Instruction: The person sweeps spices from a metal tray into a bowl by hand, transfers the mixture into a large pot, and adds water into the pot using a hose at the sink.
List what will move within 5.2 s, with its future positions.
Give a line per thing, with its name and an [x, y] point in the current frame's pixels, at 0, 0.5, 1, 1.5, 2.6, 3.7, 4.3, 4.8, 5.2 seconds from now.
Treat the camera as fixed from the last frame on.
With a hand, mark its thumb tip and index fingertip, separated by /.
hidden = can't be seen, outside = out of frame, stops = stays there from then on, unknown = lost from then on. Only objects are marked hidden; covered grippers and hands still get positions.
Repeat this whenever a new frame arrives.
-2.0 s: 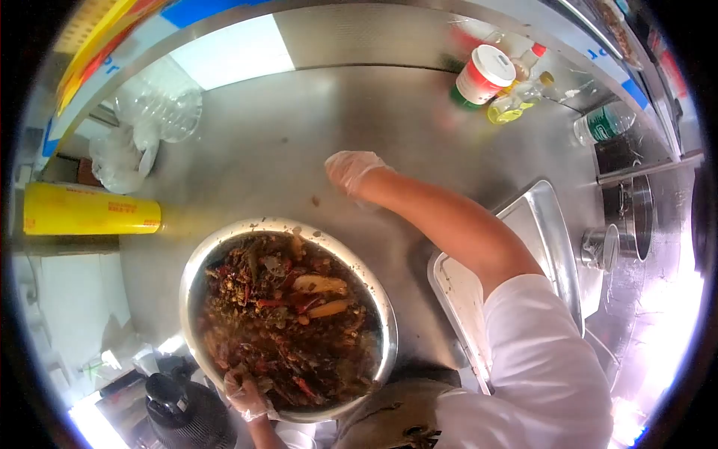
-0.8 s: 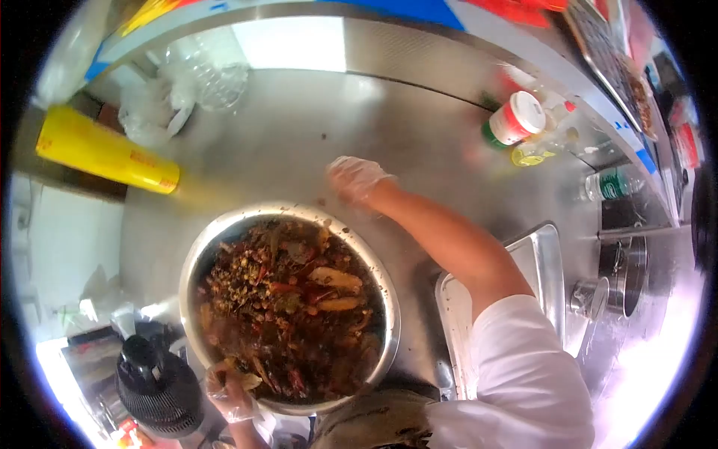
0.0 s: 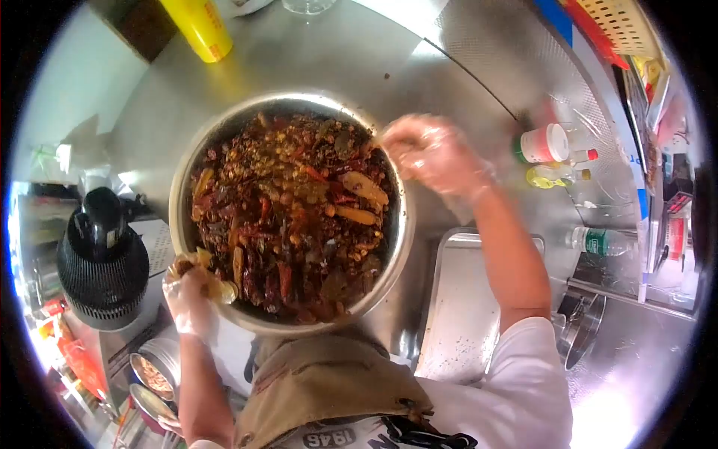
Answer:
handful of yellow and red food scraps: [210, 278] [208, 307] [219, 295] [208, 301] [226, 268] [155, 293] [171, 332] [184, 346] [171, 348]
left hand: [191, 269]/[203, 261] [193, 299]/[202, 292] [210, 290]/[210, 273] [193, 293]/[204, 287] [207, 252]/[224, 246] [143, 285]/[150, 282] [157, 318]/[170, 317] [169, 333]/[181, 328] [158, 335]/[168, 334]
right hand: [392, 154]/[381, 144] [348, 199]/[345, 183] [300, 240]/[296, 218] [294, 248]/[293, 236] [251, 271]/[252, 274] [287, 268]/[276, 256] [220, 277]/[225, 263] [212, 238]/[213, 212] [212, 181]/[221, 168]

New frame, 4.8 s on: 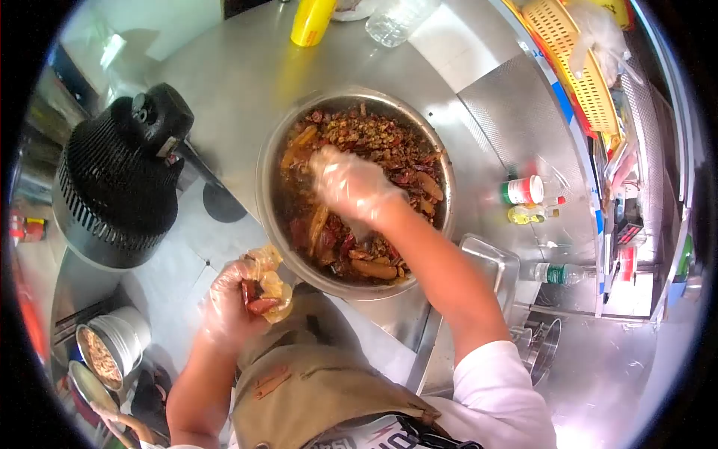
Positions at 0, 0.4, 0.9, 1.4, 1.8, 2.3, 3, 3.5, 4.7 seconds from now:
handful of yellow and red food scraps: [265, 287] [254, 284] [267, 291] [260, 289] [299, 281] [299, 286] [322, 289] [351, 278] [389, 258]
left hand: [249, 267]/[266, 264] [242, 264]/[254, 266] [254, 277]/[264, 273] [243, 279]/[257, 268] [295, 283]/[297, 265] [278, 262]/[299, 266] [331, 290]/[320, 274] [352, 280]/[353, 265] [387, 235]/[396, 236]
right hand: [320, 182]/[319, 162] [348, 132]/[350, 127] [382, 120]/[380, 124] [423, 170]/[422, 161] [434, 200]/[432, 199] [408, 187]/[409, 181] [417, 176]/[420, 159] [418, 165]/[416, 162] [437, 217]/[437, 210]

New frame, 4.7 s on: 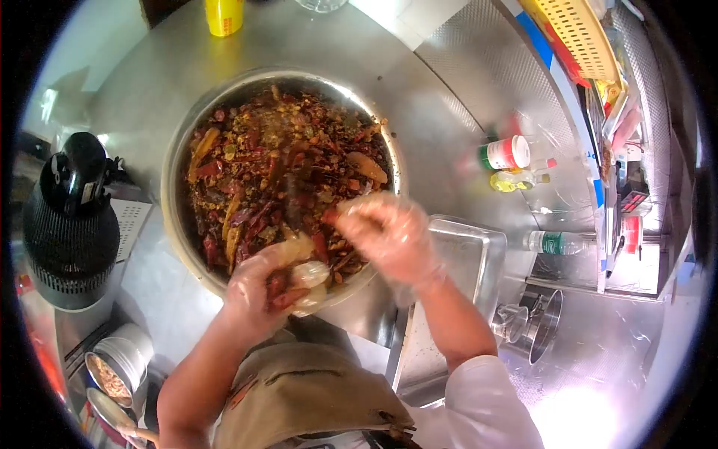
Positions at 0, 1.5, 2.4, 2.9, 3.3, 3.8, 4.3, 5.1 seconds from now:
rectangular metal tray: [449, 305] [449, 305] [449, 305] [449, 305] [449, 305] [449, 305] [449, 305] [431, 306]
handful of yellow and red food scraps: [292, 278] outside [297, 431] [281, 424] [256, 424] hidden hidden hidden
small dark spice piece: hidden [189, 264] [189, 264] [205, 340] [230, 406] hidden hidden hidden
left hand: [284, 252]/[302, 248] outside [290, 434]/[295, 433] [276, 425]/[281, 423] [255, 432]/[258, 424] outside/[257, 440] outside/[208, 442] [333, 382]/[332, 371]
right hand: [345, 222]/[347, 212] outside [194, 262]/[196, 261] [193, 256]/[195, 251] [230, 410]/[227, 411] [243, 438]/[245, 434] outside/[214, 446] [387, 329]/[394, 321]

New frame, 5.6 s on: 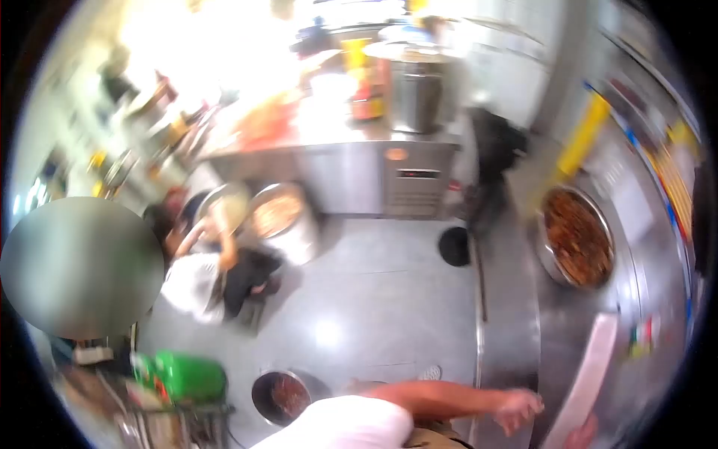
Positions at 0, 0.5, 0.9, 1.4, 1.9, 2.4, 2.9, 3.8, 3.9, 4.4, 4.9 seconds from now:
rectangular metal tray: [583, 376] [416, 443] [106, 350] [85, 382] [72, 340] [68, 296] [60, 262] [70, 221] [71, 221] [79, 226] [93, 228]

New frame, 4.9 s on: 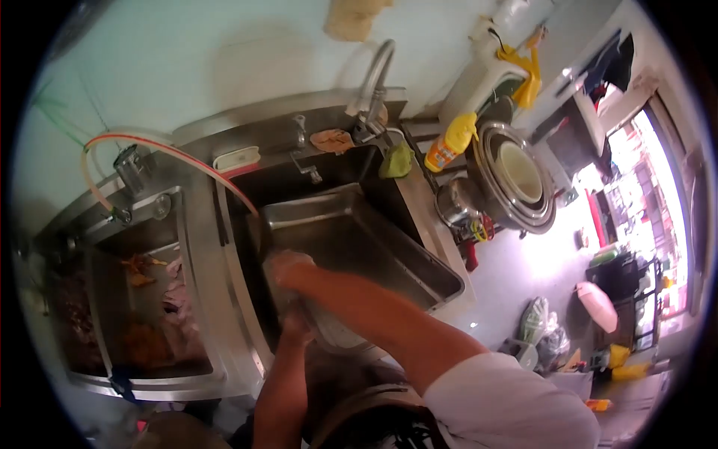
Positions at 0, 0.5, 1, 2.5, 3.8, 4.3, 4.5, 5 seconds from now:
crumpled oily plastic gloves: hidden hidden hidden hidden [495, 412] [467, 407] [460, 406] [465, 409]
left hand: [306, 302]/[303, 290] [229, 311]/[249, 295] [492, 279]/[489, 281] [525, 394]/[526, 396] [503, 411]/[502, 410] [477, 405]/[476, 404] [470, 408]/[471, 407] [470, 413]/[468, 414]
right hand: [283, 285]/[281, 274] [286, 281]/[289, 279] [484, 319]/[485, 307] [519, 411]/[516, 411] [494, 409]/[492, 406] [487, 425]/[484, 428] [437, 426]/[432, 424] [434, 391]/[432, 385]

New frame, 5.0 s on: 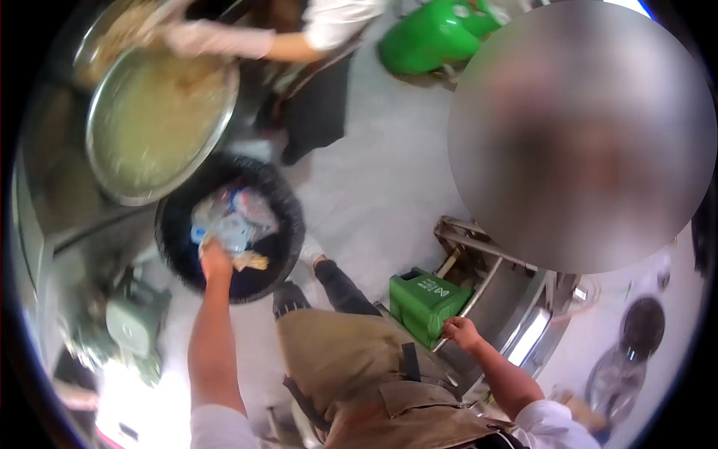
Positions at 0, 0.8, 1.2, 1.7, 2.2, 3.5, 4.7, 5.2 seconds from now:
left hand: [228, 255]/[223, 246] [241, 259]/[238, 253] [236, 259]/[226, 257] [322, 226]/[306, 246] [494, 5]/[497, 21] outside unknown
right hand: [446, 325]/[443, 326] [438, 377]/[435, 379] [449, 369]/[446, 372] [488, 242]/[485, 249] [491, 3]/[490, 8] outside unknown

